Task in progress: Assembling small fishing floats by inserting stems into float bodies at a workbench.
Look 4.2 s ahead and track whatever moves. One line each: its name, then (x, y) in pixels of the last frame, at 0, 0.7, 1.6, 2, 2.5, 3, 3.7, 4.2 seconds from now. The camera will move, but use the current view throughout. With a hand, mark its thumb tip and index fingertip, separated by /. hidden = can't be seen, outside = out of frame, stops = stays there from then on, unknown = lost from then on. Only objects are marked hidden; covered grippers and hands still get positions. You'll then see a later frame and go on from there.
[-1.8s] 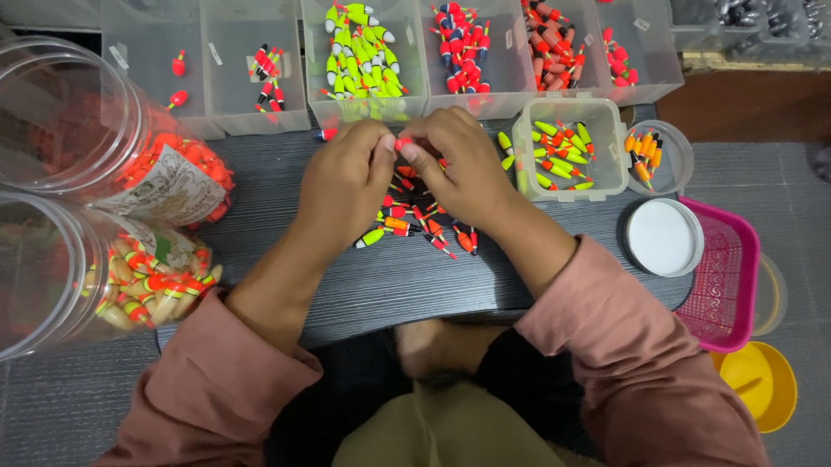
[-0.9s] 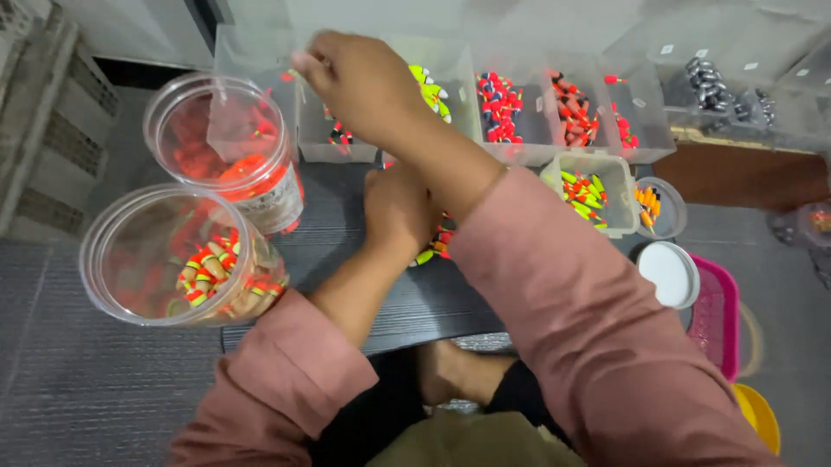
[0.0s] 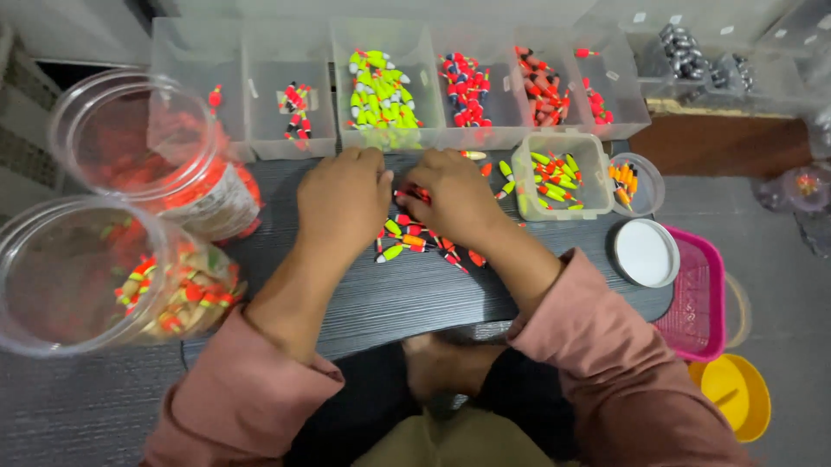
slim red and black float: (406, 196) (421, 171) (325, 94) hidden hidden hidden hidden hidden
slim red and black float: hidden hidden (431, 187) (430, 191) (418, 165) stops
left hand: (387, 176)/(376, 174) (416, 167)/(412, 171) (325, 115)/(338, 140) (304, 127)/(313, 122) (404, 165)/(407, 164) (413, 169)/(418, 185) (416, 164)/(420, 177) (405, 157)/(413, 178)
right hand: (404, 205)/(408, 188) (431, 162)/(424, 151) (435, 160)/(427, 151) (413, 203)/(427, 189) (420, 181)/(418, 175) (428, 171)/(420, 174) (433, 166)/(429, 178) (433, 164)/(429, 178)

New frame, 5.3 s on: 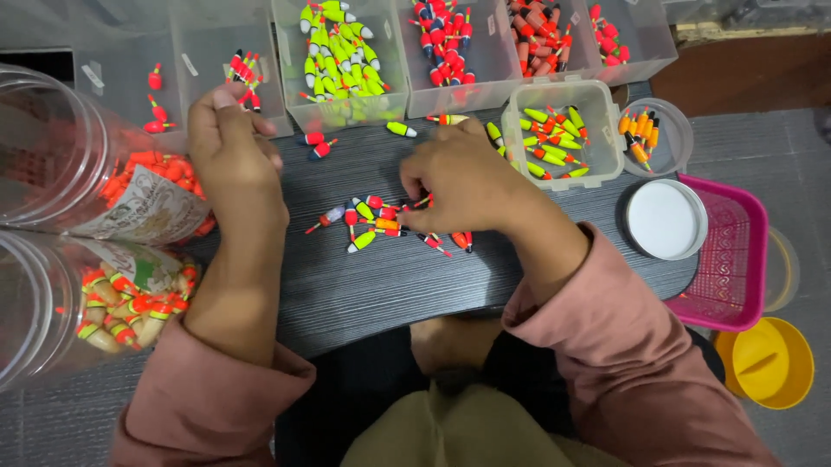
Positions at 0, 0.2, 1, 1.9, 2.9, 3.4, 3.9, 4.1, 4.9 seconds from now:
slim red and black float: (418, 204) (408, 212) (381, 177) (389, 154) (388, 143) hidden hidden hidden hidden
slim red and black float: hidden hidden (391, 231) (391, 231) (391, 231) (391, 231) (380, 236) (377, 231) (380, 142)
orange and black float: (386, 224) (386, 224) (377, 190) hidden (383, 170) stops
left hand: (219, 100)/(244, 96) (250, 103)/(260, 95) (361, 178)/(367, 168) (377, 145)/(391, 172) (375, 143)/(388, 163) (203, 97)/(246, 92) (371, 143)/(386, 136) (370, 146)/(380, 137) (367, 141)/(377, 145)
right hand: (404, 223)/(424, 202) (407, 230)/(418, 211) (395, 192)/(397, 174) (393, 141)/(394, 146) (402, 129)/(400, 153) (390, 186)/(386, 182) (395, 221)/(399, 211) (386, 225)/(385, 199) (390, 146)/(399, 131)

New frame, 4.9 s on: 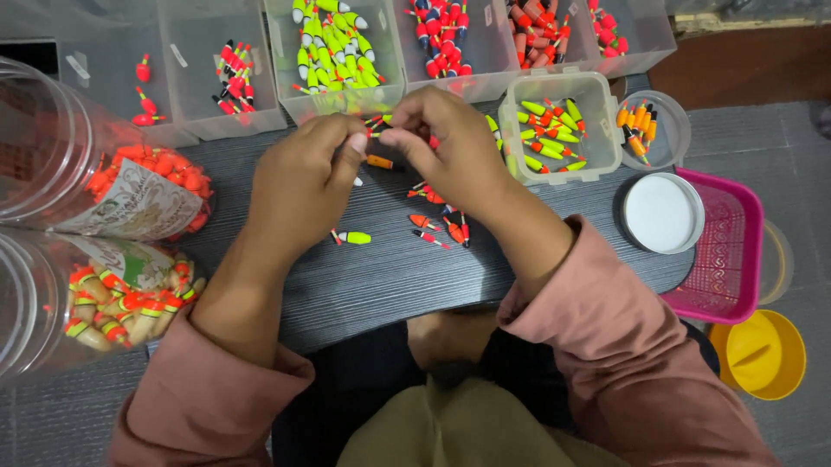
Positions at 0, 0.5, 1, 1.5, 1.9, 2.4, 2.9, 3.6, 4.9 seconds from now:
slim red and black float: hidden hidden hidden hidden hidden (427, 167) (391, 152) (380, 141) (374, 140)
left hand: (359, 132)/(369, 137) (363, 137)/(370, 141) (356, 130)/(360, 141) (356, 128)/(358, 140) (351, 125)/(356, 142) (208, 91)/(250, 93) (357, 134)/(368, 128) (364, 140)/(375, 158) (361, 134)/(374, 163)
right hand: (383, 138)/(393, 122) (377, 140)/(379, 135) (380, 142)/(371, 140) (377, 140)/(368, 130) (382, 136)/(374, 131) (433, 175)/(432, 185) (399, 163)/(397, 148) (389, 137)/(386, 136) (382, 137)/(384, 145)

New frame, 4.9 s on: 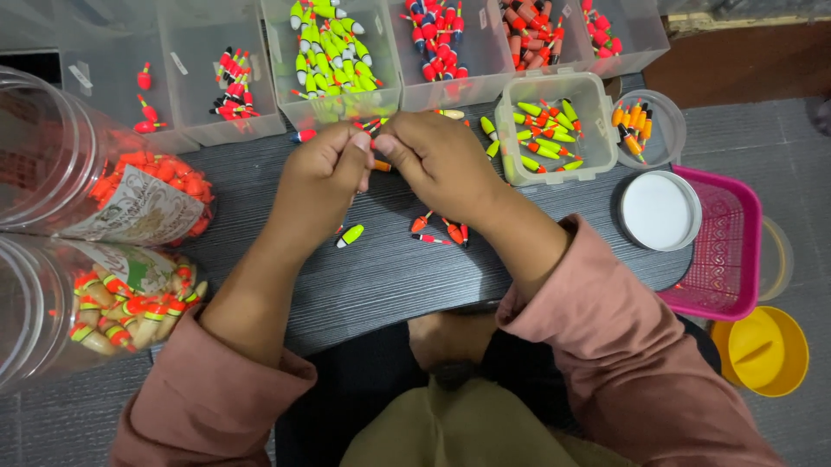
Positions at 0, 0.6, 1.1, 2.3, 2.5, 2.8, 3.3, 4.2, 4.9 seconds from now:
slim red and black float: (427, 239) (405, 195) (386, 156) (387, 147) (391, 148) (381, 145) (268, 79) hidden hidden
slim red and black float: hidden hidden hidden hidden hidden hidden hidden (446, 220) (395, 163)
left hand: (360, 137)/(373, 166) (203, 95)/(240, 80) (377, 153)/(385, 169) (373, 145)/(387, 160) (381, 149)/(386, 160) (378, 150)/(377, 140) (278, 97)/(278, 101) (193, 101)/(225, 106) (379, 162)/(388, 141)
right hand: (381, 140)/(383, 148) (426, 243)/(436, 225) (392, 156)/(387, 149) (394, 128)/(376, 116) (392, 123)/(370, 119) (399, 129)/(366, 110) (450, 75)/(438, 43) (453, 221)/(455, 212) (394, 175)/(399, 163)

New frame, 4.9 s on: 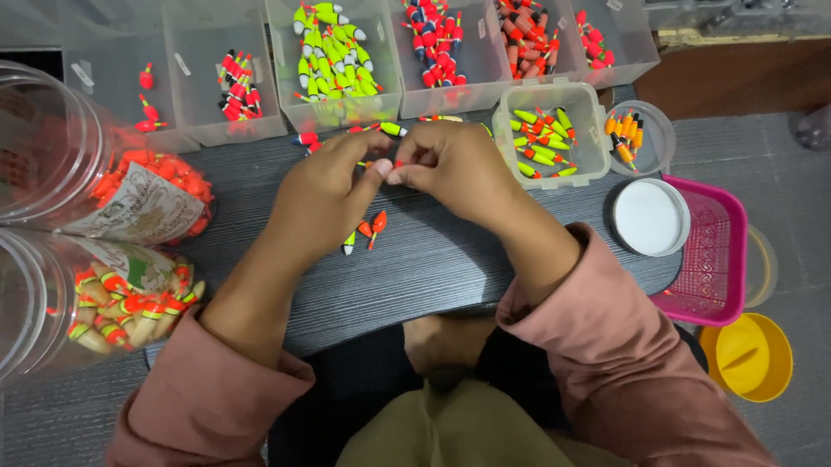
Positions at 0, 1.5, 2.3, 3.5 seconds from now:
slim red and black float: (396, 166) (384, 144) (296, 88) hidden
left hand: (381, 165)/(390, 144) (371, 148)/(378, 156) (285, 111)/(313, 131) (359, 140)/(365, 148)
right hand: (395, 178)/(399, 167) (394, 132)/(392, 150) (392, 132)/(386, 118) (388, 151)/(383, 118)

